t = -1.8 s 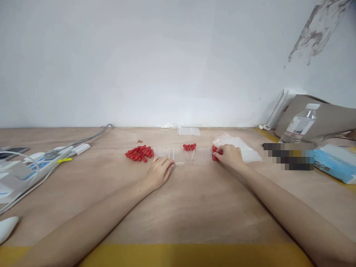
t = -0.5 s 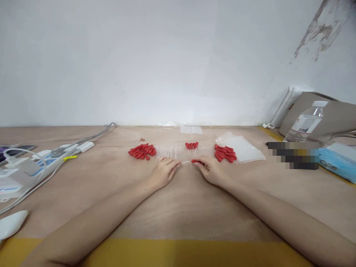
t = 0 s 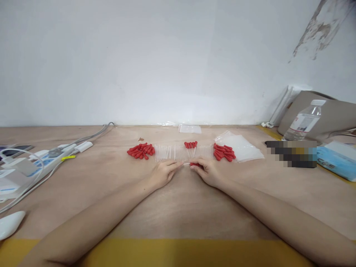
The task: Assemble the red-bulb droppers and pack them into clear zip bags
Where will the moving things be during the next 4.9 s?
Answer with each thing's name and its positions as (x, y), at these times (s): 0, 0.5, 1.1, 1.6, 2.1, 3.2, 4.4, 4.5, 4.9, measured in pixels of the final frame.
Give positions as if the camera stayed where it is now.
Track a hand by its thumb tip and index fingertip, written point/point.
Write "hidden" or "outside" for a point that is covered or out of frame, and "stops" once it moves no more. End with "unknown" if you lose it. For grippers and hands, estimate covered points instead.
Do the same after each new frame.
red rubber bulb: (195, 165) (194, 169) (194, 170) (199, 156) (198, 136) hidden hidden hidden hidden
clear glass dropper tube: (184, 164) (185, 169) (184, 170) (185, 161) (195, 148) hidden hidden hidden hidden
red rubber bulb: hidden hidden hidden hidden hidden hidden hidden (224, 147) (196, 160)
left hand: (177, 168)/(185, 163) (174, 170)/(187, 167) (179, 172)/(187, 169) (179, 166)/(180, 152) (186, 151)/(185, 150) (181, 145)/(175, 147) (173, 165)/(178, 162) (175, 165)/(178, 164) (178, 166)/(181, 164)
right hand: (193, 166)/(187, 164) (193, 170)/(189, 171) (191, 172)/(189, 173) (194, 158)/(193, 153) (196, 135)/(196, 136) (217, 155)/(221, 159) (222, 151)/(223, 156) (223, 149)/(224, 152) (197, 162)/(191, 160)

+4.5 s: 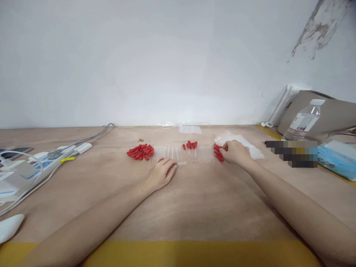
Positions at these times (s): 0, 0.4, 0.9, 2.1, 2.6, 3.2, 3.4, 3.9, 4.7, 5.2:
red rubber bulb: (224, 148) (196, 161) (196, 166) (192, 171) (202, 139) (194, 143) hidden hidden hidden hidden
clear glass dropper tube: (179, 163) (183, 165) (184, 166) (184, 171) (191, 147) (193, 154) hidden hidden hidden hidden
red rubber bulb: hidden hidden hidden hidden hidden hidden hidden hidden (217, 147) (194, 165)
left hand: (176, 166)/(179, 165) (179, 167)/(181, 165) (179, 169)/(183, 166) (182, 172)/(188, 170) (174, 162)/(174, 156) (176, 154)/(173, 152) (179, 149)/(173, 148) (177, 146)/(174, 147) (175, 167)/(178, 167) (176, 168)/(181, 165)
right hand: (223, 149)/(224, 152) (197, 163)/(191, 160) (193, 169)/(189, 166) (190, 173)/(186, 172) (200, 133)/(198, 136) (190, 136)/(195, 135) (203, 138)/(206, 139) (218, 153)/(220, 157) (221, 151)/(219, 150) (194, 167)/(189, 165)

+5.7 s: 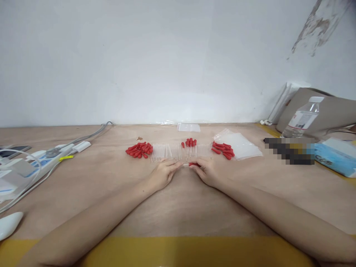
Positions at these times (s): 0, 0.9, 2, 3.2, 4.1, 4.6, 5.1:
red rubber bulb: (208, 157) (208, 157) (208, 157) (193, 158) (193, 165) (192, 167) (199, 145)
clear glass dropper tube: hidden hidden hidden (179, 159) (183, 165) (183, 168) (188, 156)
left hand: (177, 168)/(184, 164) (181, 170)/(190, 165) (176, 151)/(174, 150) (175, 162)/(178, 161) (180, 167)/(183, 165) (181, 168)/(185, 168) (174, 158)/(175, 152)
right hand: (192, 165)/(188, 164) (190, 168)/(186, 168) (194, 160)/(200, 160) (193, 159)/(188, 157) (191, 167)/(188, 167) (189, 170)/(187, 170) (195, 145)/(195, 144)

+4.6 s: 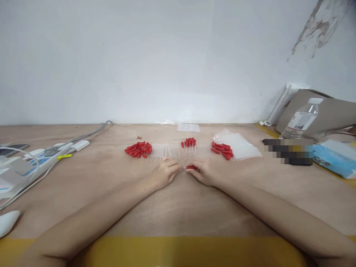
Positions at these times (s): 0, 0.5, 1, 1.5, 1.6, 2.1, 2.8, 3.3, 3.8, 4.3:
red rubber bulb: (191, 168) (199, 145) (185, 135) hidden hidden hidden hidden hidden hidden hidden
clear glass dropper tube: (182, 168) (188, 156) (184, 148) hidden hidden hidden hidden hidden hidden hidden
red rubber bulb: hidden hidden hidden hidden (214, 145) (197, 151) (192, 163) (192, 167) (191, 161) (193, 133)
clear glass dropper tube: hidden hidden hidden hidden hidden (180, 162) (182, 164) (183, 167) (181, 164) (190, 146)
left hand: (180, 168)/(184, 168) (173, 158)/(174, 152) (172, 147)/(165, 147) (172, 147)/(166, 147) (172, 144)/(166, 146) (175, 164)/(179, 162) (177, 166)/(182, 163) (177, 169)/(185, 166) (180, 169)/(186, 163) (175, 148)/(173, 147)
right hand: (188, 170)/(186, 170) (194, 146)/(194, 144) (181, 137)/(183, 140) (206, 143)/(207, 144) (212, 148)/(215, 149) (199, 153)/(196, 149) (191, 166)/(186, 165) (189, 170)/(187, 169) (188, 165)/(184, 162) (190, 132)/(191, 132)

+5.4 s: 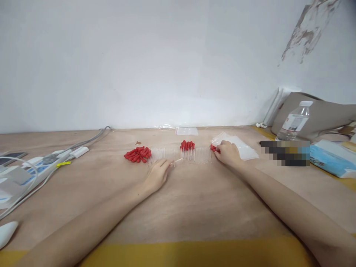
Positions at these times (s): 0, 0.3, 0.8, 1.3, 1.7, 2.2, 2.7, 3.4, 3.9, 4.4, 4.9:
red rubber bulb: (214, 148) (212, 146) (190, 166) (192, 169) (191, 172) (194, 154) (189, 139) hidden hidden hidden hidden
clear glass dropper tube: (176, 161) (177, 165) (179, 166) (181, 170) (181, 172) (187, 165) (185, 151) hidden hidden hidden hidden
red rubber bulb: hidden hidden hidden hidden hidden hidden hidden hidden hidden (211, 136) (189, 169)
clear glass dropper tube: hidden hidden hidden hidden hidden hidden hidden hidden hidden (173, 163) (178, 169)
left hand: (170, 165)/(174, 163) (172, 168)/(174, 167) (173, 170)/(176, 168) (172, 173)/(181, 170) (173, 174)/(184, 171) (178, 176)/(183, 166) (168, 168)/(167, 167) (178, 154)/(173, 152) (176, 151)/(172, 152) (169, 168)/(170, 166) (173, 172)/(177, 169)
right hand: (215, 149)/(218, 153) (210, 147)/(209, 147) (190, 168)/(184, 166) (189, 171)/(186, 172) (187, 174)/(186, 175) (188, 156)/(189, 151) (183, 140)/(186, 140) (211, 146)/(215, 147) (212, 146)/(212, 144) (210, 137)/(210, 138) (187, 171)/(182, 168)

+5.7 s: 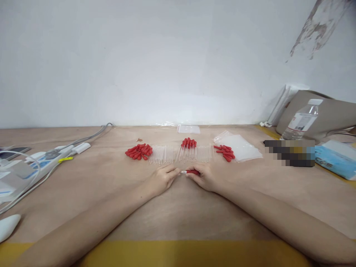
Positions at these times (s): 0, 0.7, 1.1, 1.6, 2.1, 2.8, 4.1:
red rubber bulb: (192, 172) (191, 171) (191, 172) (191, 173) (204, 145) (185, 138) hidden
clear glass dropper tube: (181, 172) (181, 172) (181, 173) (181, 174) (189, 152) (182, 150) hidden
left hand: (177, 175)/(183, 172) (178, 176)/(182, 172) (179, 176)/(182, 174) (180, 176)/(184, 173) (175, 156)/(175, 153) (177, 145)/(171, 150) (174, 168)/(177, 166)
right hand: (188, 175)/(186, 173) (190, 174)/(185, 172) (188, 176)/(183, 174) (185, 176)/(181, 175) (196, 146)/(196, 143) (180, 140)/(185, 139) (227, 139)/(227, 139)

